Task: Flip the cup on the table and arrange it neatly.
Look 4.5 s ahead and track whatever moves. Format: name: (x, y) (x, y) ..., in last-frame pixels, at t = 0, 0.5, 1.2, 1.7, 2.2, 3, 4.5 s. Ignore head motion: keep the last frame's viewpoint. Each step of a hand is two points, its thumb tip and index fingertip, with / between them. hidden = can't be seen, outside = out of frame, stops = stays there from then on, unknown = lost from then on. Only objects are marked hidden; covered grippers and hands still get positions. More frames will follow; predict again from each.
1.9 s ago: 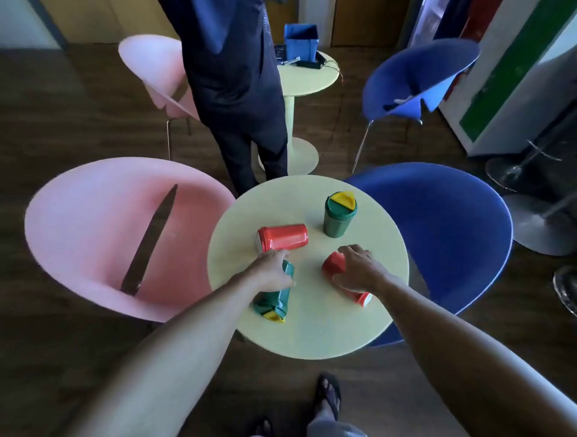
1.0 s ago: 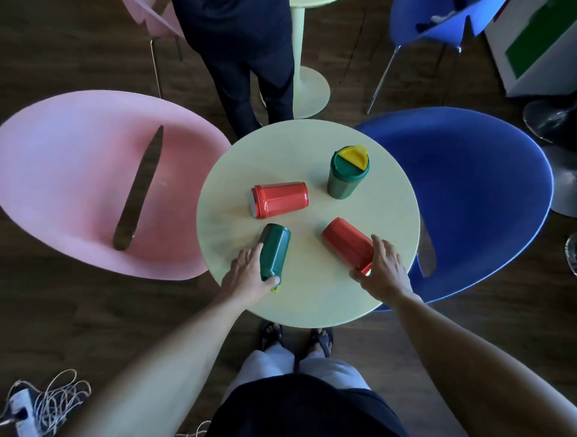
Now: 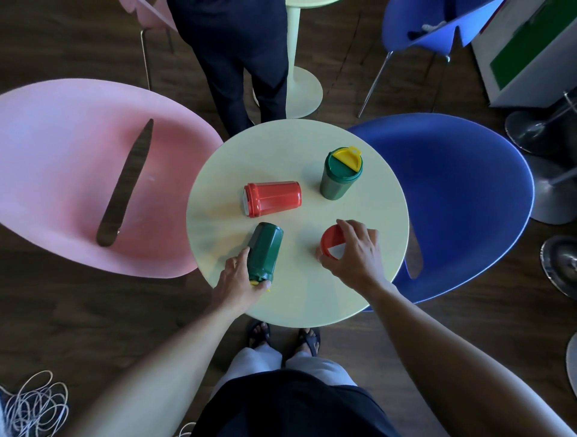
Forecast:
green cup with yellow lid flap: (263, 253) (262, 254) (270, 231) (289, 219) (285, 235) (289, 238) (285, 240)
left hand: (269, 281)/(245, 247) (275, 285)/(238, 255) (283, 246)/(252, 214) (303, 232)/(273, 193) (296, 255)/(278, 214) (301, 259)/(279, 215) (268, 212)/(246, 175)
right hand: (318, 254)/(341, 218) (320, 261)/(359, 221) (323, 259)/(355, 223) (323, 259)/(355, 223) (317, 257)/(347, 221) (312, 267)/(340, 227) (324, 172)/(342, 150)

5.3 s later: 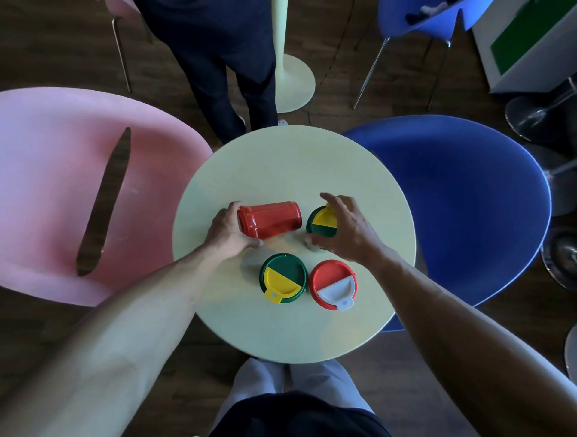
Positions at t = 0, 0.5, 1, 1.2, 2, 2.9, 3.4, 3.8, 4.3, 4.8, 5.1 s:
red cup with white lid flap: (269, 220) (278, 210) (282, 214) (281, 214) (284, 228) stops
left hand: (263, 244)/(243, 205) (277, 231)/(279, 185) (286, 225)/(270, 178) (291, 215)/(265, 191) (282, 232)/(275, 204) (280, 233)/(267, 212) (281, 232)/(266, 211) (281, 257)/(250, 229) (298, 301)/(269, 249) (297, 299)/(266, 256) (297, 299)/(266, 256)
right hand: (309, 239)/(322, 195) (334, 211)/(344, 195) (334, 220)/(341, 208) (334, 221)/(339, 206) (333, 222)/(339, 206) (332, 226)/(342, 215) (332, 228)/(343, 215) (340, 247)/(364, 227) (316, 310)/(347, 262) (318, 302)/(342, 257) (316, 303)/(342, 256)

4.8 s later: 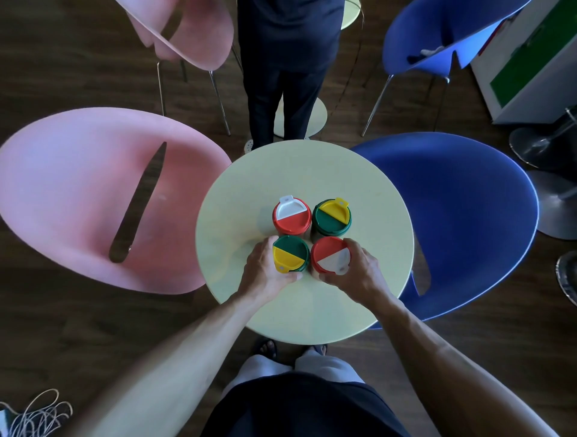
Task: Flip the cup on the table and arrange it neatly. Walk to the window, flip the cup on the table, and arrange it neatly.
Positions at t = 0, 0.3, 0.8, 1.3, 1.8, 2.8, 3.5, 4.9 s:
left hand: (302, 272)/(276, 236) (302, 273)/(276, 236) (304, 273)/(279, 235) (303, 265)/(289, 240) (308, 252)/(299, 226) (386, 376)/(404, 341) outside outside
right hand: (320, 276)/(342, 241) (318, 277)/(343, 240) (315, 275)/(340, 238) (316, 268)/(332, 237) (323, 263)/(338, 235) (404, 396)/(435, 369) outside outside

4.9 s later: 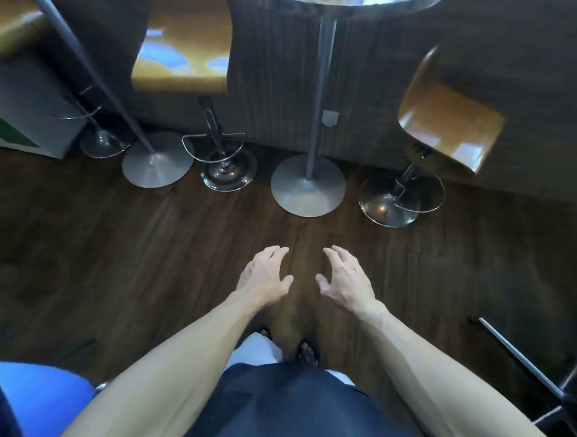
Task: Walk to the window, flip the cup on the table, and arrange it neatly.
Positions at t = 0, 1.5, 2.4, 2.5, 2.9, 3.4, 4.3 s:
left hand: (293, 268)/(286, 239) outside outside outside outside outside outside
right hand: (319, 270)/(327, 243) outside outside outside outside outside outside

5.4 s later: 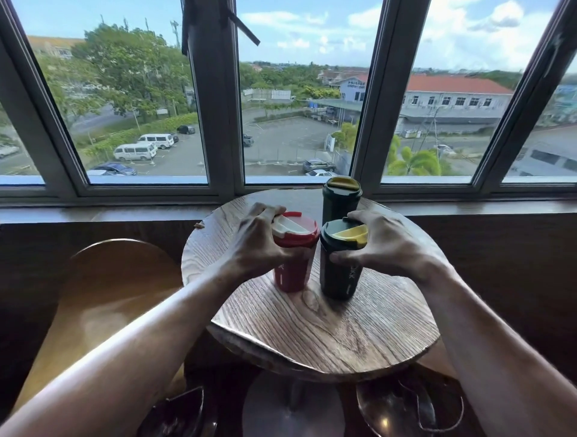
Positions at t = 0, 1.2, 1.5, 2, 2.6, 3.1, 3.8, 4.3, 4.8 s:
dark green cup with yellow lid flap: (341, 199) (340, 205) (340, 206) (320, 215) stops
left hand: (313, 256)/(284, 206) (313, 235)/(299, 202) (313, 233)/(297, 203) (312, 236)/(297, 208) (311, 239)/(292, 201) (309, 250)/(290, 205) (303, 247)/(294, 209) (305, 242)/(292, 207) (307, 242)/(291, 206)
right hand: (332, 259)/(345, 212) (322, 180)/(342, 176) (323, 188)/(341, 187) (301, 200)/(318, 193) (313, 189)/(332, 171) (333, 257)/(346, 212) (343, 257)/(341, 212) stops

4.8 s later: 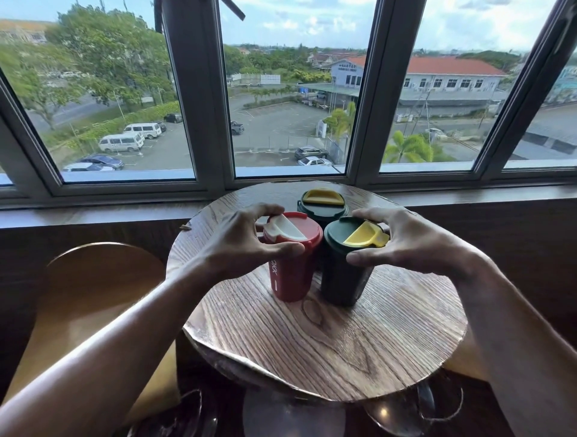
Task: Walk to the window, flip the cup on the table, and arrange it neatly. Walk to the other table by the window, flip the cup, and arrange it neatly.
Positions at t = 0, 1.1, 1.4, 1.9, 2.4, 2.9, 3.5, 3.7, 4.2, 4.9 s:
dark green cup with yellow lid flap: (350, 261) (348, 261) (347, 258) (358, 232) (358, 232) hidden hidden hidden hidden hidden
red cup with white lid flap: (292, 257) (293, 258) (293, 259) (284, 270) (284, 270) hidden hidden hidden hidden hidden
left hand: (307, 252)/(286, 207) (304, 251)/(291, 201) (311, 247)/(294, 200) (264, 285)/(239, 234) outside/(22, 405) outside outside outside unknown
right hand: (346, 263)/(346, 212) (339, 253)/(345, 208) (331, 250)/(339, 199) (277, 284)/(277, 221) outside/(76, 365) outside outside outside outside outside

